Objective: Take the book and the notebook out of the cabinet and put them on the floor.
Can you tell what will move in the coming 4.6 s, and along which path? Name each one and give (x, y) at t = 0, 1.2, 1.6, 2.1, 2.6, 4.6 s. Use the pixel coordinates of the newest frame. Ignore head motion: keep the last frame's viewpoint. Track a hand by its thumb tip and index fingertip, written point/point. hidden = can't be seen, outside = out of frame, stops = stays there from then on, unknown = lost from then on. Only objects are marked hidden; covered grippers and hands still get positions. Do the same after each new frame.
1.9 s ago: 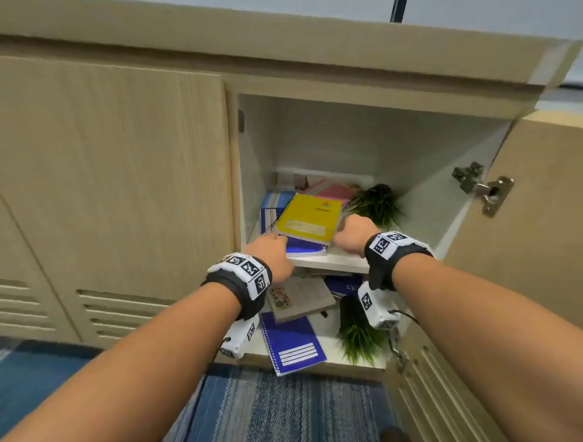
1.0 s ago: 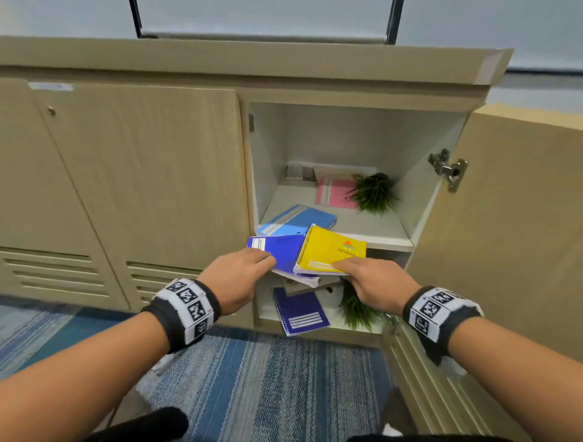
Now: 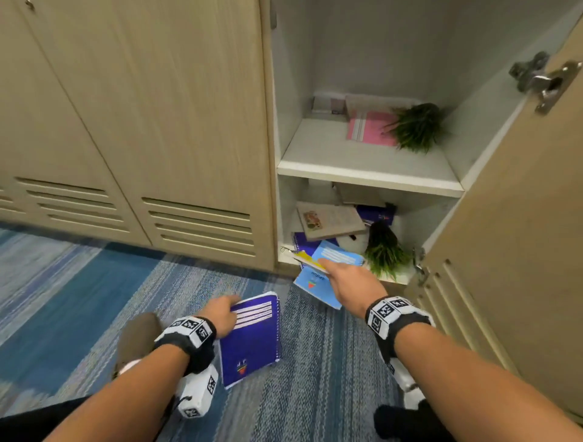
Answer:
yellow spiral notebook: (308, 262) (295, 426) stops
dark blue spiral notebook: (250, 339) hidden (217, 414) (217, 414) hidden hidden
light blue spiral notebook: (328, 273) (333, 275) (342, 311) (287, 365) (282, 368) (282, 368)
dark blue spiral notebook: (310, 243) (317, 241) (306, 278) (210, 381) (218, 378) (218, 378)
cream cookbook with a bowl picture: (361, 194) (361, 194) (361, 194) (361, 194) (361, 194) (344, 191)
left hand: (230, 314)/(242, 305) (312, 266)/(309, 273) (278, 295)/(280, 294) (178, 381)/(181, 383) (242, 328)/(242, 328) (316, 242)/(325, 230)
right hand: (334, 277)/(320, 259) (347, 300)/(348, 293) (370, 332)/(366, 318) (312, 387)/(308, 371) (325, 337)/(326, 343) (359, 202)/(364, 206)

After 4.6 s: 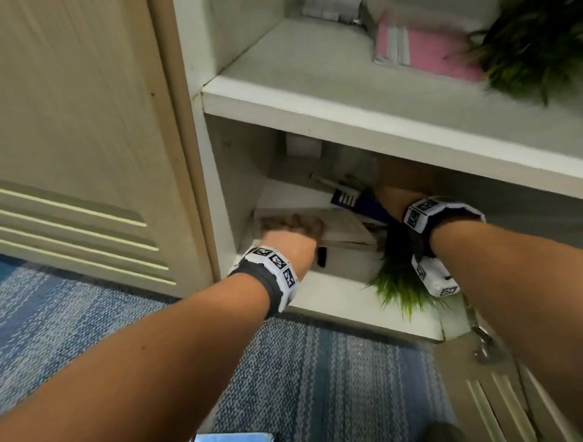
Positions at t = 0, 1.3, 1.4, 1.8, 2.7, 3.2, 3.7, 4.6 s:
dark blue spiral notebook: (362, 203) (362, 203) (362, 203) (362, 203) (357, 196) (361, 202) (338, 231) (268, 362)
Kitchen Secrets cookbook: (319, 228) outside outside outside hidden hidden hidden outside
cream cookbook with a bowl picture: (351, 170) outside outside outside stops
white pen: hidden (314, 205) (314, 205) (314, 205) (314, 205) (314, 205) (294, 216) (202, 321)
black pen: hidden (319, 269) (319, 269) (319, 269) hidden hidden hidden (201, 363)
yellow pen: hidden (337, 301) (337, 301) (337, 301) (337, 301) (314, 270) hidden hidden
left hand: (293, 260)/(310, 238) outside outside outside (346, 275)/(345, 232) (333, 244)/(325, 213) (287, 251)/(283, 227) (199, 391)/(199, 357)
right hand: (372, 191)/(376, 198) outside outside outside (365, 216)/(364, 207) (355, 230)/(360, 207) (338, 257)/(331, 233) (309, 422)/(254, 385)

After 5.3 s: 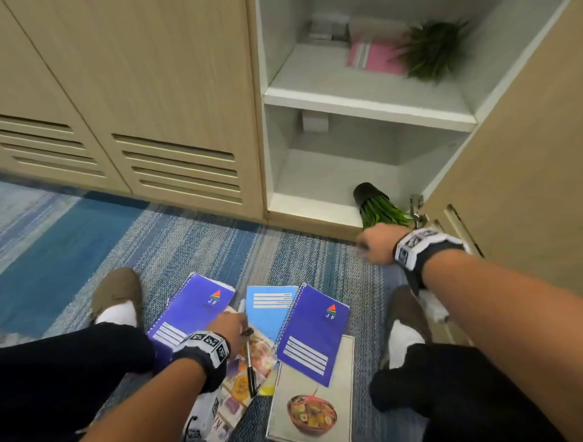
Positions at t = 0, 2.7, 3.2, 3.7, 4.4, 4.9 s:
small potted grass plant: (431, 50) (430, 30) (336, 126) (305, 203) (286, 249) (286, 249)
right hand: (372, 253)/(364, 253) outside/(455, 7) (349, 75)/(352, 95) unknown

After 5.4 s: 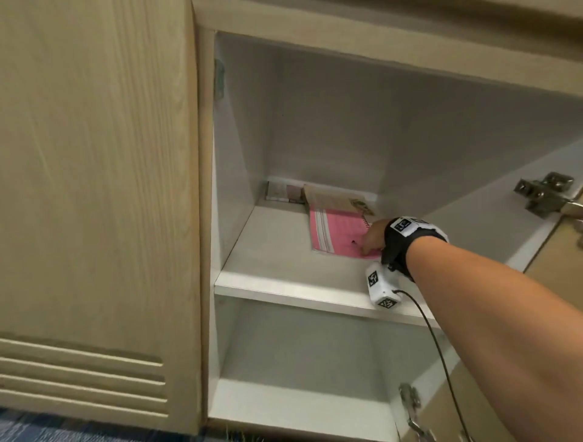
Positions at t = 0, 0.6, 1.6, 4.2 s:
Kitchen Secrets cookbook: (337, 201) (337, 201) (337, 201) (346, 218)
dark restaurant guide book: (284, 193) (284, 193) (284, 193) (292, 205)

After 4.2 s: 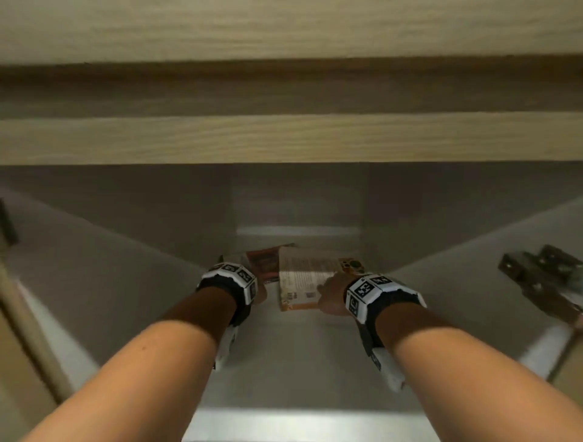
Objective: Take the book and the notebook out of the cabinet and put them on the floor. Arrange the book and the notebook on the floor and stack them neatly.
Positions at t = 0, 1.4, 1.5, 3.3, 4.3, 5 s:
Kitchen Secrets cookbook: (317, 276) outside hidden outside stops
dark restaurant guide book: (260, 262) outside outside hidden outside outside
right hand: (318, 305)/(321, 295) outside unknown

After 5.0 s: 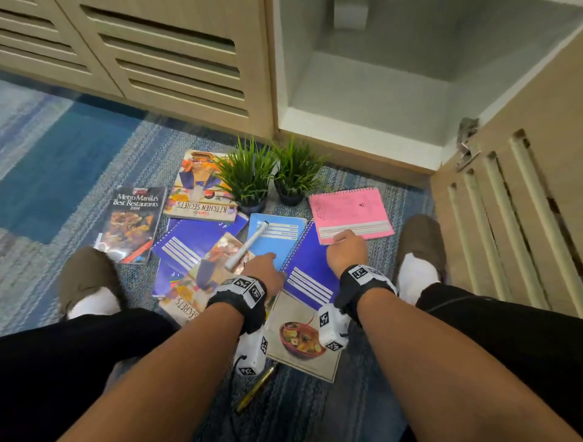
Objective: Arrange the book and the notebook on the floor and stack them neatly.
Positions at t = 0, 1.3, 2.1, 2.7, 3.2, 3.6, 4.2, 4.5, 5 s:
dark blue spiral notebook: (166, 279) (166, 279) (166, 279) (166, 279) (166, 279) (166, 279) (166, 279) (187, 255) (186, 255)
dark blue spiral notebook: (196, 243) (196, 243) (196, 243) (200, 238) (183, 243) (180, 233) (307, 300) stops
dark blue spiral notebook: (312, 271) (274, 342) (297, 336) (292, 347) (290, 344) (287, 340) hidden hidden hidden
pink spiral notebook: (351, 215) (296, 279) (302, 286) (305, 297) (304, 294) (302, 292) (333, 257) stops
left hand: (284, 270)/(272, 255) (255, 272)/(266, 285) (279, 310)/(284, 289) (186, 246)/(171, 231) (165, 250)/(155, 243) (156, 220)/(167, 205) (245, 266)/(240, 273) (179, 281)/(164, 288) (183, 282)/(176, 287)
right hand: (338, 248)/(334, 242) (333, 267)/(335, 263) (312, 296)/(308, 290) (311, 313)/(308, 304) (308, 310)/(307, 300) (305, 305)/(310, 294) (312, 299)/(312, 293) stops

